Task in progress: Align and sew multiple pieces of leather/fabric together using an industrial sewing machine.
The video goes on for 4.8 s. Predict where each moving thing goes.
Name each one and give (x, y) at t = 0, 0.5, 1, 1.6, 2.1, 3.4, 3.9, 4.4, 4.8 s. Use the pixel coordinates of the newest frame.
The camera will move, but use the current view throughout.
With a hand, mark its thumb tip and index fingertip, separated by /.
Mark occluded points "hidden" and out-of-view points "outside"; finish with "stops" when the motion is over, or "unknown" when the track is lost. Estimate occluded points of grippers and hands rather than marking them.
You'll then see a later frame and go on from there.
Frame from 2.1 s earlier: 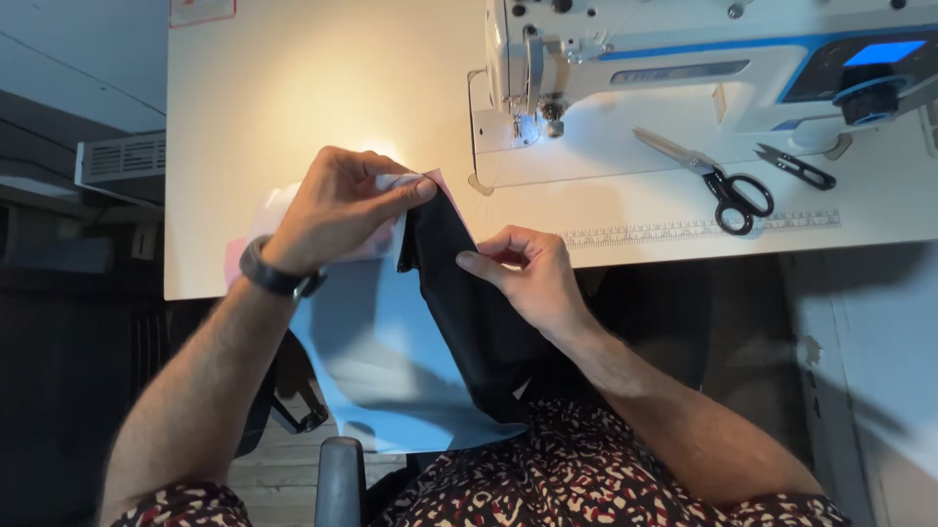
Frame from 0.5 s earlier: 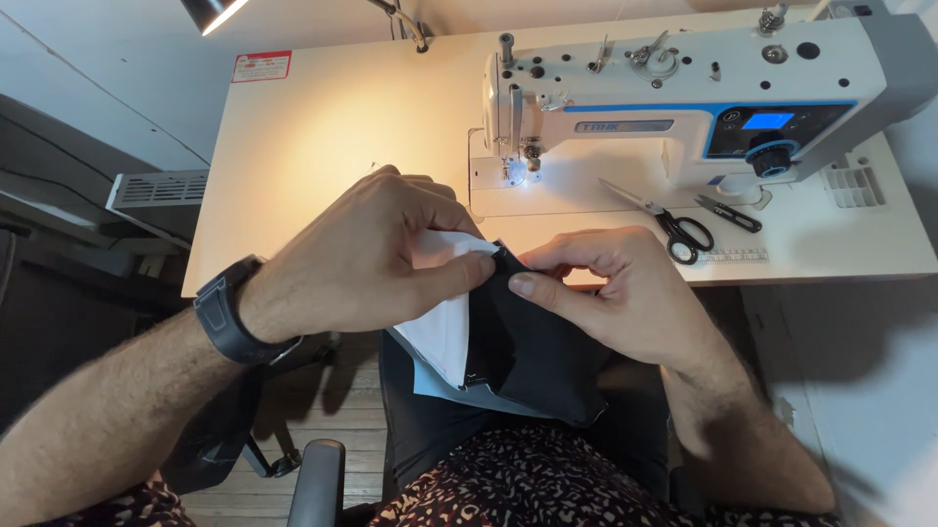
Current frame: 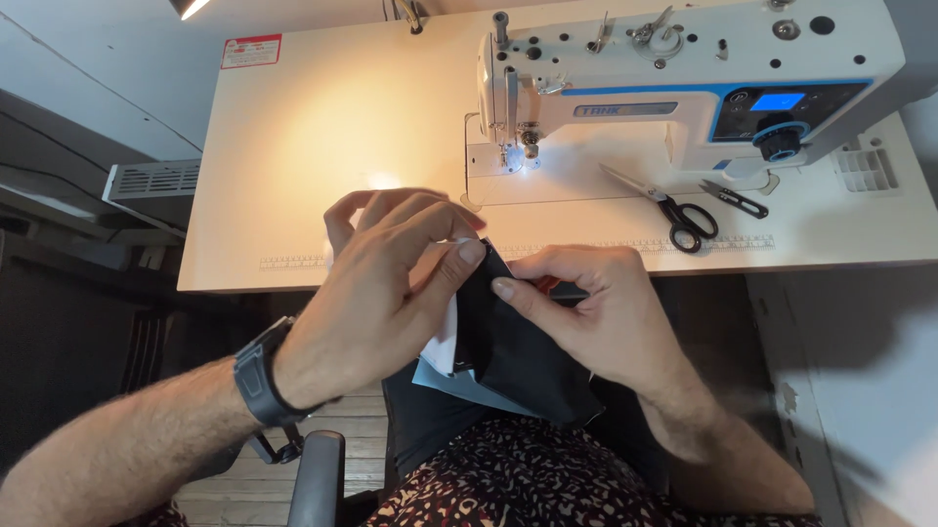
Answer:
blue, white, black and pink leather panels: (484, 329) (466, 338) (451, 340) (377, 349) (296, 242) (334, 215) (360, 222) (373, 230) (379, 222)
left hand: (474, 254)/(477, 242) (464, 264)/(452, 265) (431, 265)/(420, 265) (338, 282)/(319, 285) (387, 171)/(387, 158) (458, 168)/(468, 147) (477, 173)/(474, 163) stops
right hand: (503, 292)/(507, 275) (499, 298)/(498, 286) (492, 320)/(491, 308) (413, 329)/(419, 314) (394, 217)/(405, 220) (449, 224)/(458, 226) (472, 223)/(494, 207) (482, 228)/(483, 215) (482, 226)/(479, 203)

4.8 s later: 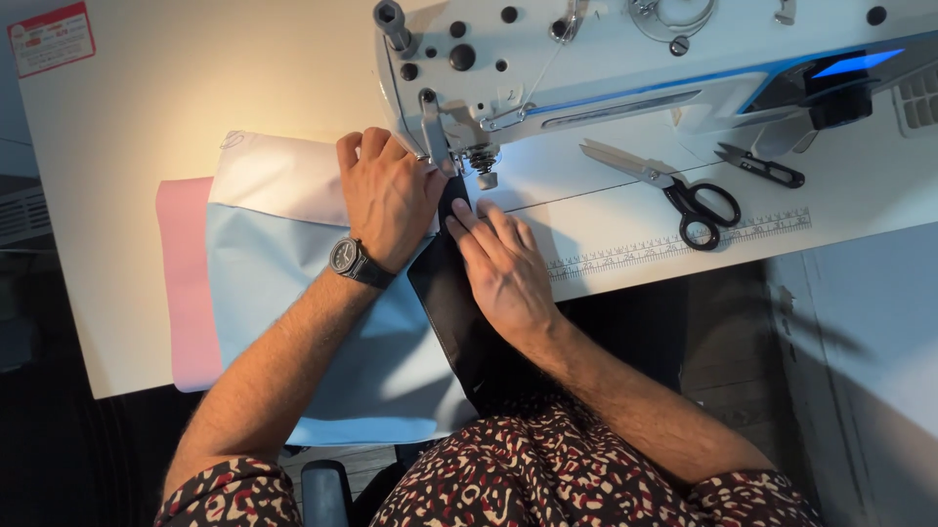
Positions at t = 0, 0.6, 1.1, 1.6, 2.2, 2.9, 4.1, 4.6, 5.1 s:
blue, white, black and pink leather panels: (334, 293) (334, 289) (331, 288) (334, 290) (336, 300) (333, 300) (332, 304) (322, 308) (325, 311)
left hand: (442, 167)/(436, 154) (439, 171)/(430, 170) (430, 164)/(425, 167) (442, 164)/(420, 159) (447, 174)/(402, 181) (437, 170)/(414, 168) (426, 181)/(411, 173) (432, 173)/(417, 169) (429, 182)/(413, 164)
right hand: (469, 251)/(456, 220) (467, 252)/(457, 218) (467, 252)/(454, 218) (469, 254)/(455, 220) (464, 251)/(456, 229) (459, 256)/(445, 212) (452, 275)/(449, 213) (449, 274)/(447, 211) (459, 277)/(447, 219)

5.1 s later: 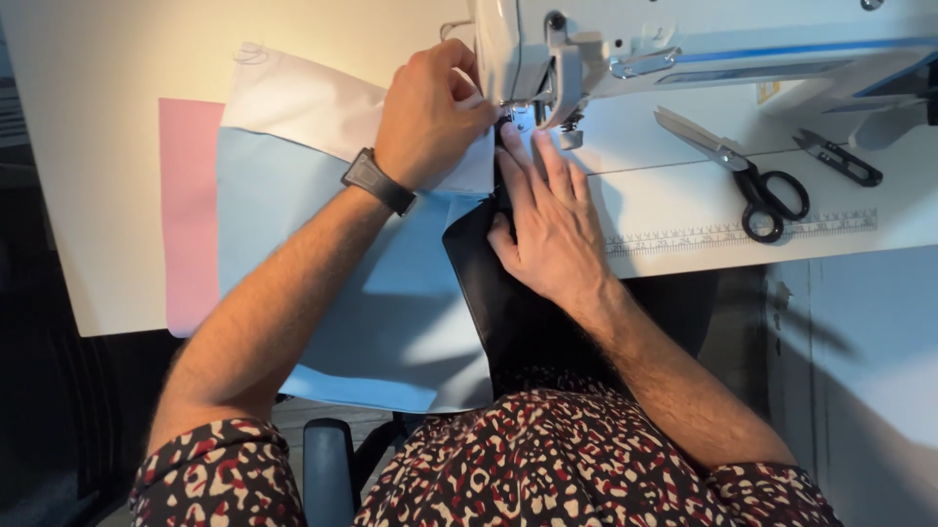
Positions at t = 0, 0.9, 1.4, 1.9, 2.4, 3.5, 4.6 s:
blue, white, black and pink leather panels: (352, 237) (378, 254) (495, 473) outside outside outside outside
left hand: (491, 106)/(475, 83) (496, 159)/(488, 126) (474, 457)/(470, 392) outside outside unknown
right hand: (505, 221)/(507, 151) (512, 182)/(504, 168) (590, 418)/(583, 389) outside outside outside outside/(834, 499)

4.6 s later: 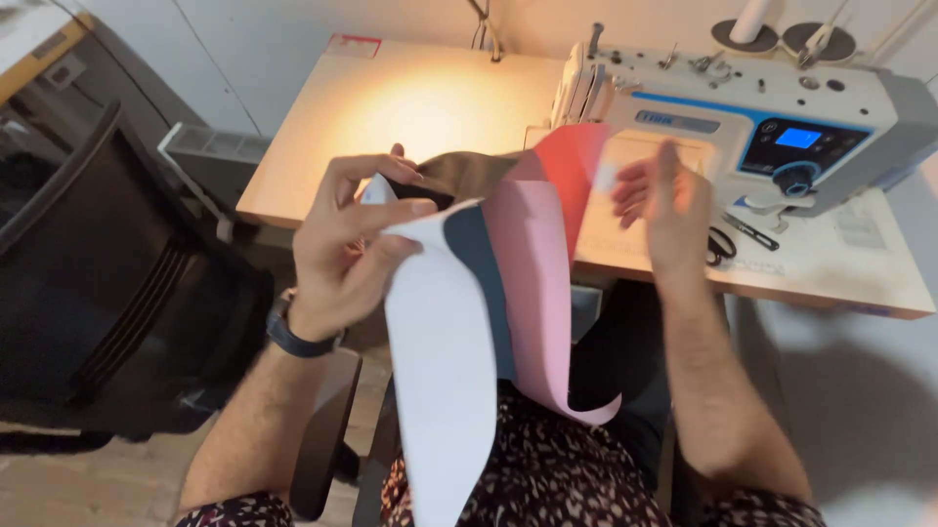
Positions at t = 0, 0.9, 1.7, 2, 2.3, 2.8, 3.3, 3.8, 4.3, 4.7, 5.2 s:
blue, white, black and pink leather panels: (484, 285) (569, 323) (539, 364) (518, 371) (509, 364) (528, 350) (546, 313) (532, 341) (531, 338) (526, 334) (535, 344)
left hand: (413, 222)/(428, 199) (524, 368)/(533, 258) (506, 349)/(496, 360) (489, 301)/(501, 312) (494, 281)/(496, 288) (504, 310)/(474, 238) (471, 300)/(458, 296) (529, 349)/(542, 298) (521, 377)/(549, 293) (518, 397)/(537, 302) (501, 394)/(509, 316)
right hand: (644, 146)/(646, 160) (644, 416)/(614, 404) (554, 342)/(554, 348) (529, 328)/(523, 341) (508, 311)/(488, 312) (529, 342)/(521, 329) (578, 280)/(570, 278) (543, 353)/(526, 326) (548, 387)/(521, 346) (551, 396)/(541, 329) (590, 434)/(555, 385)

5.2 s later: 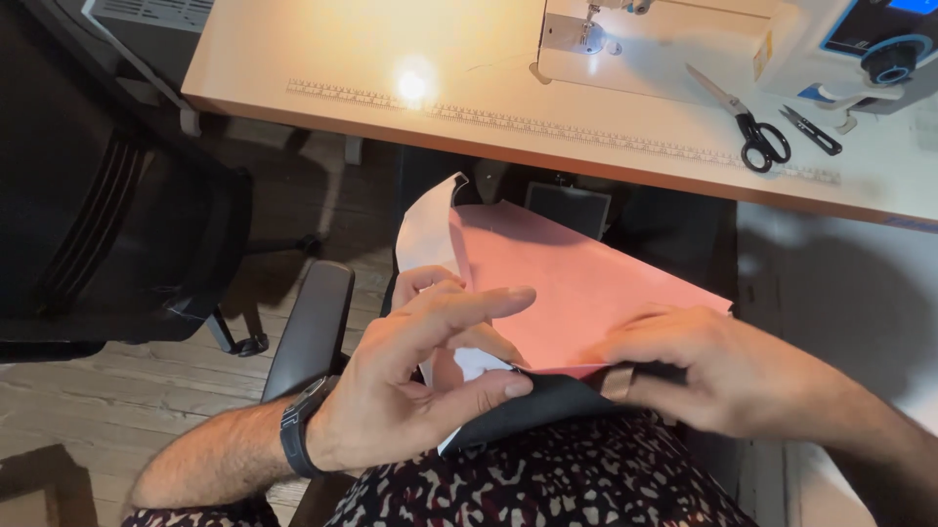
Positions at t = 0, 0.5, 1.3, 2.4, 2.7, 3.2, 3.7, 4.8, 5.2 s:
blue, white, black and pink leather panels: (550, 322) (579, 311) (555, 322) (556, 333) (567, 334) (557, 325) (550, 324) (377, 124) (402, 100)
left hand: (513, 394)/(520, 298) (486, 360)/(478, 305) (486, 346)/(458, 305) (478, 374)/(454, 310) (482, 373)/(451, 314) (472, 367)/(447, 312) (476, 352)/(449, 299) outside (503, 35)/(505, 21)
right hand: (613, 418)/(571, 363) (631, 391)/(630, 366) (632, 377)/(625, 367) (625, 390)/(600, 365) (603, 385)/(595, 366) (599, 381)/(596, 361) (605, 381)/(602, 365) (483, 75)/(485, 78) (510, 114)/(518, 104)

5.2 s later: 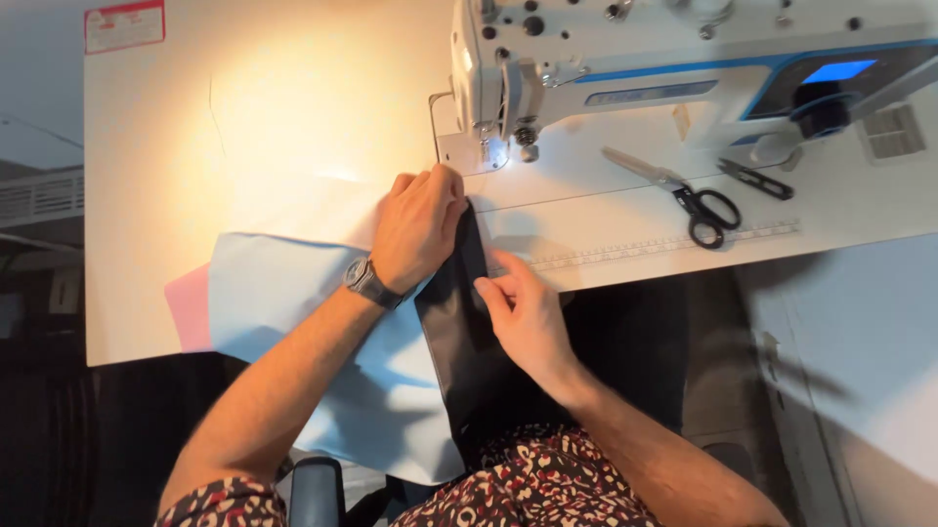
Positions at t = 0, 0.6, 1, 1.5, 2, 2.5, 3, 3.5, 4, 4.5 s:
blue, white, black and pink leather panels: (352, 315) (349, 299) (357, 307) (408, 294) (409, 296) (413, 296) (410, 298) (414, 291) (408, 293) (399, 297)
left hand: (455, 203)/(453, 196) (453, 193)/(448, 188) (403, 168)/(396, 173) (526, 199)/(518, 198) (525, 201)/(533, 159) (527, 195)/(539, 153) (526, 192)/(514, 194) (546, 226)/(536, 200) (526, 233)/(538, 201) (522, 243)/(534, 205)
right hand: (481, 284)/(489, 261) (473, 278)/(477, 255) (448, 259)/(438, 232) (530, 294)/(530, 271) (538, 298)/(531, 265) (532, 300)/(531, 262) (534, 301)/(532, 258) (534, 302)/(533, 295) (530, 306)/(527, 299) (530, 304)/(524, 291)

